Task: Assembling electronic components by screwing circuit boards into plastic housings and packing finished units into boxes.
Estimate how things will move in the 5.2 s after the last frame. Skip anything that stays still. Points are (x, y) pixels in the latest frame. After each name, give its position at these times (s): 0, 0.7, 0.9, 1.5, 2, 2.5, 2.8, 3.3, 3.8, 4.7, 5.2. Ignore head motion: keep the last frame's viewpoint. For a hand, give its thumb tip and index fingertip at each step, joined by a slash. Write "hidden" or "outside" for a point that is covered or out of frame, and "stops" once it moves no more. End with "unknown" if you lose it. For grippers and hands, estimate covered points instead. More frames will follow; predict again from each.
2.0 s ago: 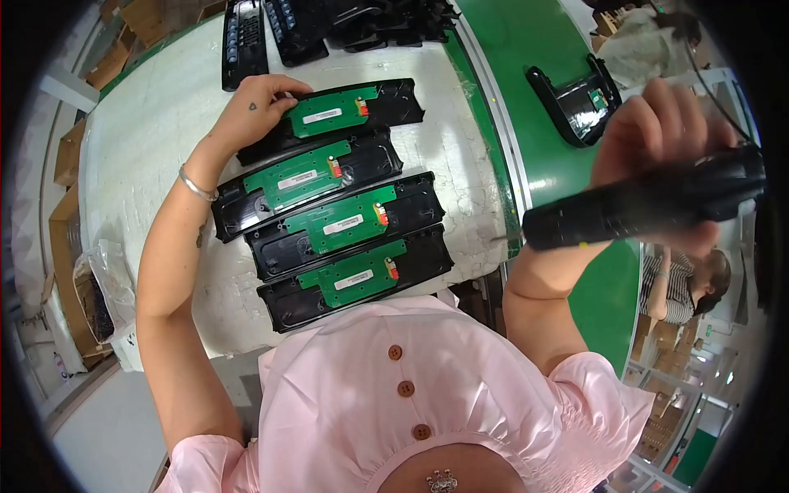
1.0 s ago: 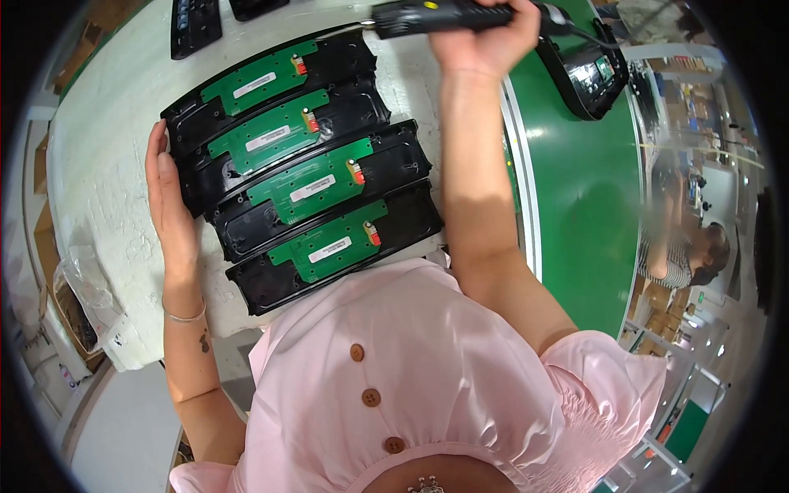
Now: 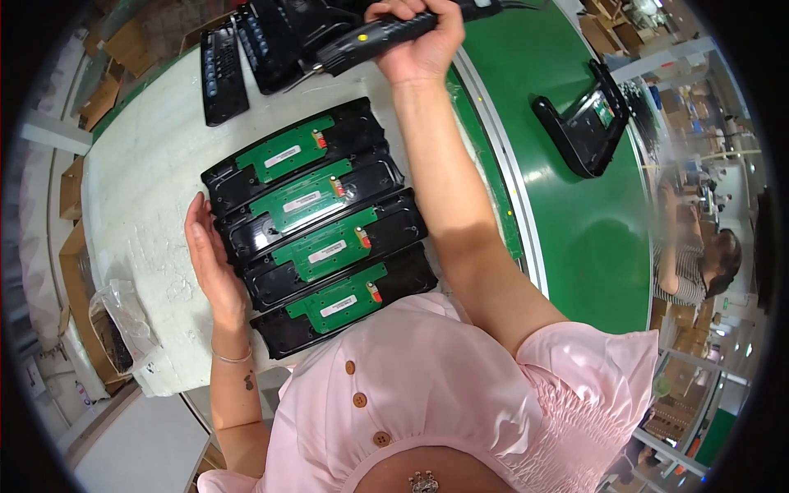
black electric screwdriver: (394, 31) (495, 47) (455, 36) (480, 33) (486, 34) (480, 32) (516, 36) (534, 166) (526, 234) (407, 132) (335, 129)
left hand: (188, 230)/(195, 198) (99, 313)/(110, 300) unknown
right hand: outside (500, 20)/(486, 21) (442, 10)/outside (471, 5)/outside (478, 6)/outside (464, 3)/outside (467, 39)/outside (460, 194)/(463, 114) (435, 308)/(470, 190) (436, 92)/(410, 48) (312, 132)/(300, 88)

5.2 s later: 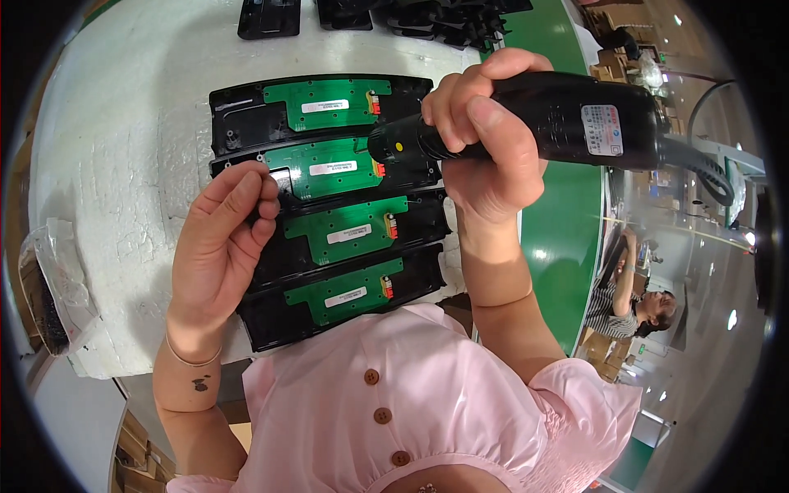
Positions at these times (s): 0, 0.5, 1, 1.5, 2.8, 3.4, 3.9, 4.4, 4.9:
black electric screwdriver: (518, 123) (507, 107) (598, 181) (596, 220) (601, 165) (551, 125) (525, 112) (513, 100) (515, 80)
handful of small black screws: (253, 217) hidden hidden hidden hidden (295, 201) hidden hidden hidden
left hand: (240, 182)/(261, 163) (265, 192)/(283, 176) (248, 165)/(270, 165) (278, 162)/(290, 166) (256, 152)/(326, 152) (301, 155)/(316, 169) (292, 151)/(307, 139) (297, 154)/(309, 142) (303, 157)/(315, 144)
right hand: (488, 108)/(490, 54) (424, 107)/(446, 72) (587, 226)/(608, 182) (627, 280)/(611, 194) (606, 186)/(564, 101) (596, 114)/(604, 75) (551, 87)/(555, 61) (480, 82)/(494, 50) (448, 79)/(466, 37)

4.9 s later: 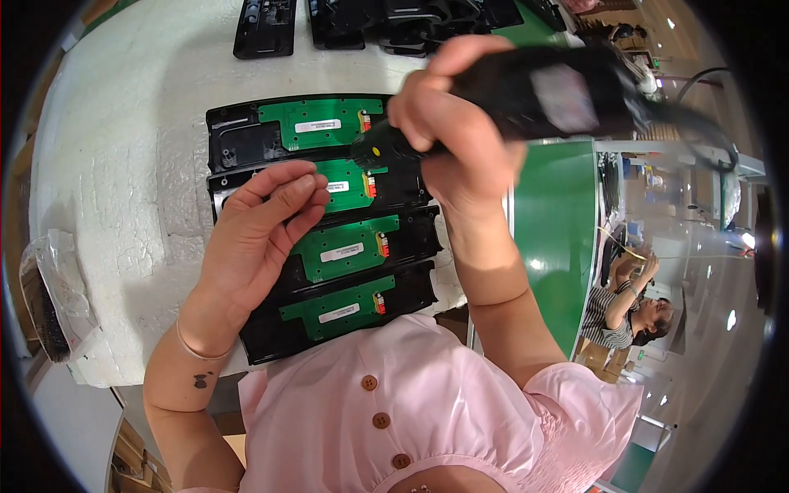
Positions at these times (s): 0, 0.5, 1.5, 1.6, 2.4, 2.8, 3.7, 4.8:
black electric screwdriver: (499, 105) (549, 263) (476, 101) (476, 100) (612, 288) (613, 258) (515, 176) (501, 198)
handful of small black screws: hidden (324, 247) hidden hidden hidden hidden hidden (321, 299)
left hand: (296, 179)/(308, 166) (320, 206)/(350, 206) (314, 228)/(326, 224) (314, 227)/(326, 223) (275, 205)/(300, 203) (314, 217)/(358, 209) (299, 192)/(316, 184) (321, 260)/(359, 262)
right hand: (434, 105)/(451, 63) (604, 322)/(649, 270) (434, 111)/(447, 107) (431, 112)/(445, 107) (561, 327)/(609, 262) (558, 274)/(569, 197) (427, 177)/(447, 152) (449, 189)/(466, 133)

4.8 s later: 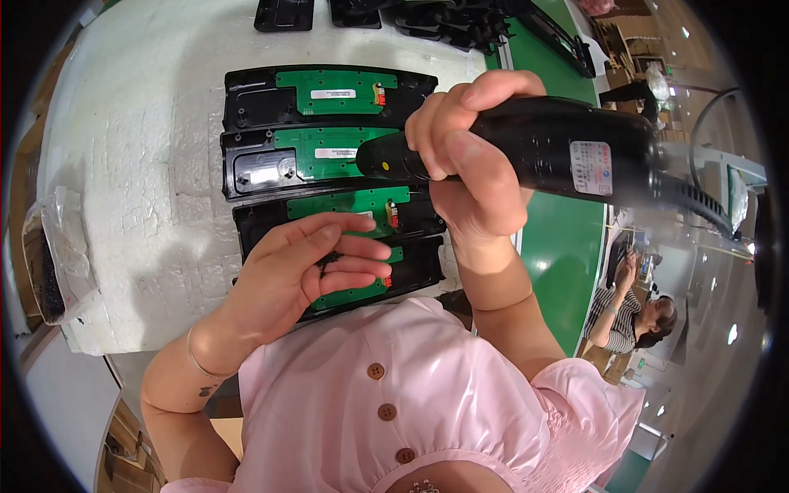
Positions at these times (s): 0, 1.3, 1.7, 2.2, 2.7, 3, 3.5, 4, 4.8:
black electric screwdriver: (512, 145) (527, 282) (465, 125) (443, 110) (510, 279) (528, 255) (463, 77) (446, 58) (501, 159)
handful of small black screws: (328, 260) (315, 246) hidden hidden hidden (308, 235) hidden hidden (327, 233)
left hand: (331, 219)/(368, 225) (294, 202)/(331, 208) (324, 240)/(354, 226) (304, 234)/(322, 230) (282, 203)/(306, 209) (290, 194)/(342, 192) (318, 229)/(345, 216) (301, 204)/(321, 195) (317, 191)/(360, 194)
right hand: (461, 138)/(477, 83) (587, 378)/(664, 311) (395, 125)/(403, 67) (329, 134)/(348, 92) (566, 412)/(656, 353) (568, 367)/(670, 316) (409, 70)/(411, 27) (354, 77)/(361, 40) (472, 172)/(535, 63)

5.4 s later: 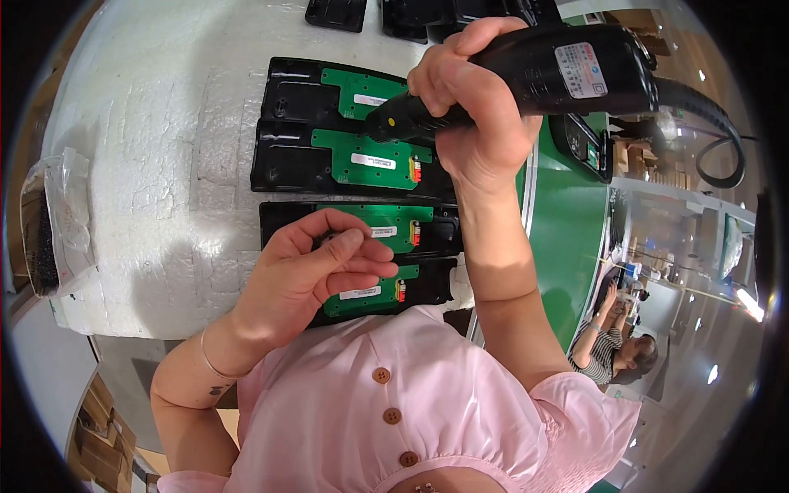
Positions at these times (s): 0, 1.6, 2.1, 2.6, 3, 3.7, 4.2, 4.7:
black electric screwdriver: (518, 80) (513, 118) (519, 107) (577, 246) (564, 229) (577, 208) (605, 296) (608, 297)
handful of small black screws: (324, 239) hidden (315, 254) (317, 233) (243, 263) (152, 304) hidden hidden
left hand: (352, 232)/(369, 232) (334, 239)/(352, 227) (313, 218)/(353, 220) (312, 193)/(347, 198) (142, 267)/(153, 272) (133, 295)/(145, 265) (296, 202)/(317, 189) (336, 201)/(353, 200)
right hand: (460, 68)/(466, 40) (493, 103)/(478, 69) (458, 106)/(448, 77) (667, 323)/(679, 235) (658, 285)/(659, 210) (685, 280)/(638, 141) (666, 374)/(679, 299) (650, 374)/(677, 308)

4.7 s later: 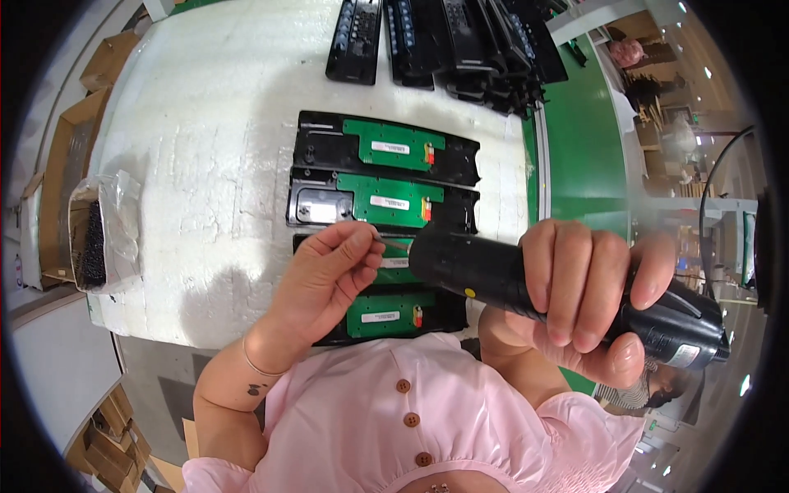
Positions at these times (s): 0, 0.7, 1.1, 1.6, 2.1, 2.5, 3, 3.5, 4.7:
black electric screwdriver: (567, 290) (512, 162) (502, 156) (489, 149) (519, 282) (457, 112) (419, 108) (519, 312) (506, 274)
handful of small black screws: hidden (368, 283) hidden hidden hidden (365, 273) (324, 268) hidden (353, 308)
left hand: (354, 233)/(368, 232) (367, 250)/(398, 255) (359, 264)/(372, 274) (333, 235)/(347, 228) (348, 230)/(372, 236) (358, 261)/(385, 249) (346, 264)/(355, 262) (340, 246)/(358, 248) (380, 303)/(389, 297)
right hand: (620, 360)/(646, 294) (498, 152)/(494, 112) (471, 145)/(468, 115) (447, 153)/(450, 123) (585, 377)/(622, 300) (392, 98)/(405, 70) (325, 154)/(348, 111) (571, 386)/(619, 326) (430, 274)/(448, 243)

